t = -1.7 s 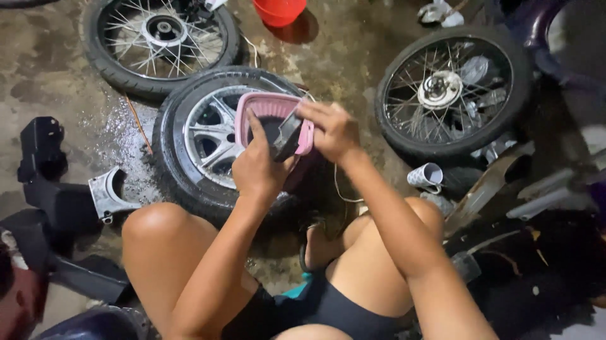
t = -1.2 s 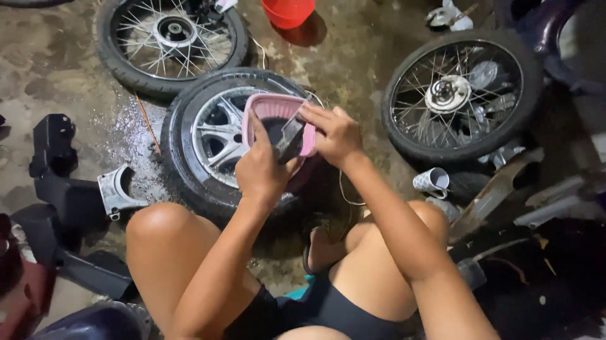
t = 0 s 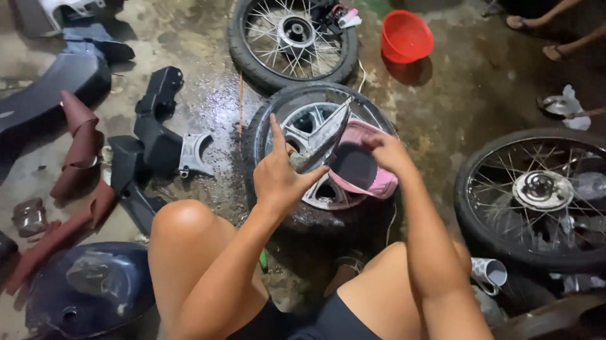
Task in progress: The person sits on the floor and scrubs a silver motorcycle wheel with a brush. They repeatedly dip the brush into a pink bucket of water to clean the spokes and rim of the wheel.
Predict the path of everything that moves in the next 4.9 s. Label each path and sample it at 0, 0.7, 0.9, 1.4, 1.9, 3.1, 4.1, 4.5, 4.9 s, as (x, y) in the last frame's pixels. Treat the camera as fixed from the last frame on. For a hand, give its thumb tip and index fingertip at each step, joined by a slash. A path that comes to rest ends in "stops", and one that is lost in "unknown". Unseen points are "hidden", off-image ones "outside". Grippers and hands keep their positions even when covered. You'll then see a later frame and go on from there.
grey metal motorcycle cover: (318, 144) (311, 140) (318, 147) (314, 157) (313, 159) (318, 153) (318, 152) (312, 155) (317, 146)
small reddish-brown sandpaper piece: (367, 144) (362, 131) (352, 123) hidden hidden (332, 130) (335, 127) (358, 121) (378, 115)
left hand: (322, 170)/(267, 116) (317, 168)/(262, 114) (321, 172)/(279, 118) (324, 177)/(287, 121) (321, 180)/(289, 124) (318, 178)/(295, 121) (320, 175)/(291, 120) (320, 173)/(285, 117) (324, 172)/(271, 113)
right hand: (373, 153)/(363, 142) (363, 147)/(353, 130) (367, 143)/(345, 125) (340, 162)/(319, 142) (336, 165)/(314, 141) (346, 150)/(328, 134) (349, 146)/(330, 128) (337, 164)/(317, 143) (374, 128)/(375, 108)

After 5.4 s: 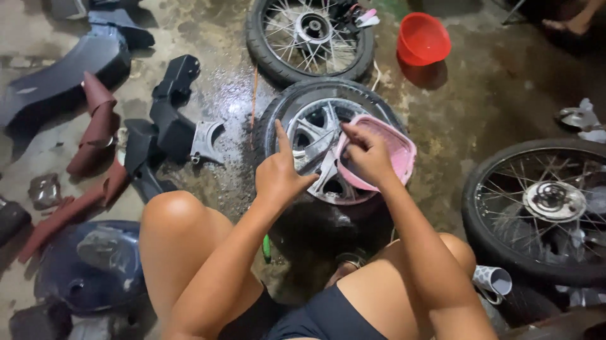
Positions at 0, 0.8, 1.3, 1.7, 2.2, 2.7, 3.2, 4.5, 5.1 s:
grey metal motorcycle cover: (314, 153) (304, 168) (300, 169) (304, 167) (299, 168) (300, 164) (300, 175) (306, 175) (300, 176)
small reddish-brown sandpaper piece: (345, 127) (316, 147) (338, 155) (352, 160) (366, 165) (333, 146) hidden hidden hidden
left hand: (318, 178)/(275, 122) (308, 188)/(281, 140) (306, 186)/(278, 142) (304, 192)/(277, 147) (301, 189)/(284, 145) (300, 185)/(289, 155) (301, 187)/(291, 174) (310, 188)/(300, 176) (303, 191)/(292, 179)
right hand: (349, 148)/(342, 125) (328, 181)/(312, 145) (313, 186)/(305, 150) (319, 171)/(322, 142) (367, 173)/(362, 164) (345, 169)/(329, 150) (310, 198)/(307, 172) (318, 176)/(319, 161) (313, 182)/(316, 162)

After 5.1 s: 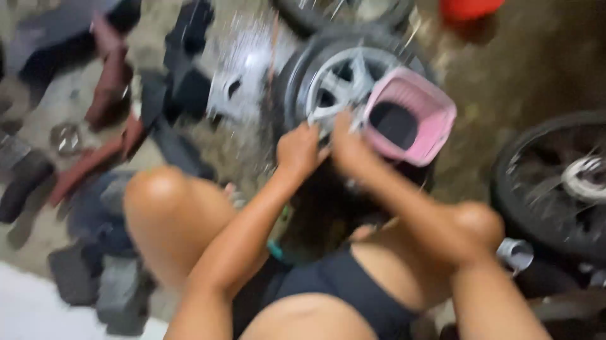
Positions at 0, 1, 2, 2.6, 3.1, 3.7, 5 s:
grey metal motorcycle cover: (325, 134) (302, 124) (299, 129) (300, 135) (309, 128) (314, 127) (316, 125)
small reddish-brown sandpaper piece: hidden (388, 129) (315, 110) (310, 98) (315, 103) (331, 99) (323, 104)
left hand: (326, 150)/(315, 136) (291, 112)/(286, 114) (290, 114)/(293, 118) (294, 106)/(293, 125) (327, 150)/(303, 110) (311, 140)/(292, 113) (324, 144)/(298, 112)
right hand: (337, 141)/(342, 120) (381, 133)/(389, 133) (304, 135)/(304, 107) (310, 122)/(305, 96) (326, 114)/(312, 104) (340, 115)/(333, 103) (335, 131)/(324, 108)

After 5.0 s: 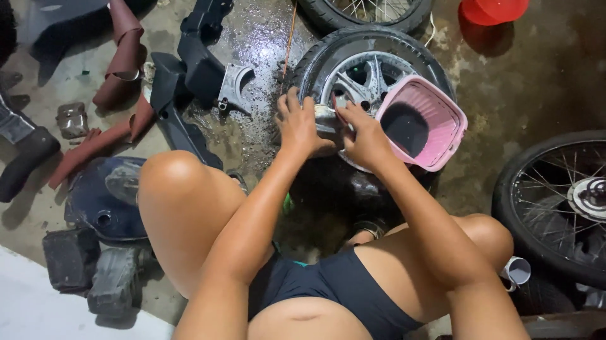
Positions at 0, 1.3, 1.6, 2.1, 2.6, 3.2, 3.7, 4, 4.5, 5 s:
grey metal motorcycle cover: (327, 125) (329, 125) (329, 128) (328, 128) (336, 132) (338, 134) (339, 134) (339, 134) (345, 139) (336, 133)
small reddish-brown sandpaper piece: (336, 104) (345, 107) (344, 110) (342, 113) (351, 111) (354, 109) (353, 111) (352, 111) (363, 113) hidden
left hand: (333, 144)/(310, 110) (328, 148)/(315, 106) (328, 151)/(311, 112) (329, 150)/(310, 114) (331, 152)/(321, 116) (331, 159)/(323, 119) (331, 160)/(324, 121) (331, 158)/(323, 115) (334, 159)/(327, 120) (329, 156)/(323, 117)
right hand: (346, 132)/(337, 108) (345, 134)/(343, 111) (336, 149)/(337, 118) (335, 150)/(339, 114) (355, 141)/(347, 116) (354, 128)/(350, 111) (356, 135)/(351, 116) (357, 127)/(354, 113) (365, 126)/(365, 112) (351, 131)/(351, 115)

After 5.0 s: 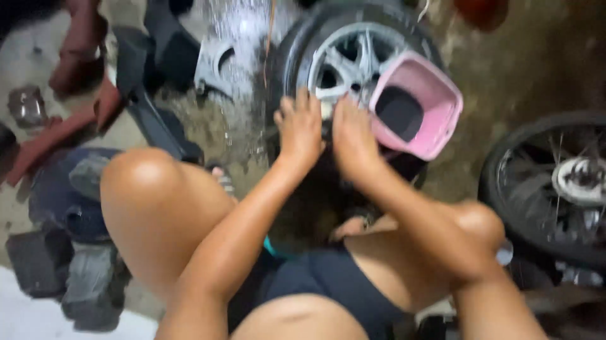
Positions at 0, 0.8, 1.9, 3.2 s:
grey metal motorcycle cover: (327, 121) (319, 122) (316, 124) (300, 109)
left hand: (319, 146)/(312, 102) (311, 144)/(293, 102) (331, 139)/(317, 95) (301, 130)/(303, 87)
right hand: (342, 118)/(342, 100) (418, 118)/(421, 114) (334, 124)/(319, 106) (409, 126)/(412, 116)

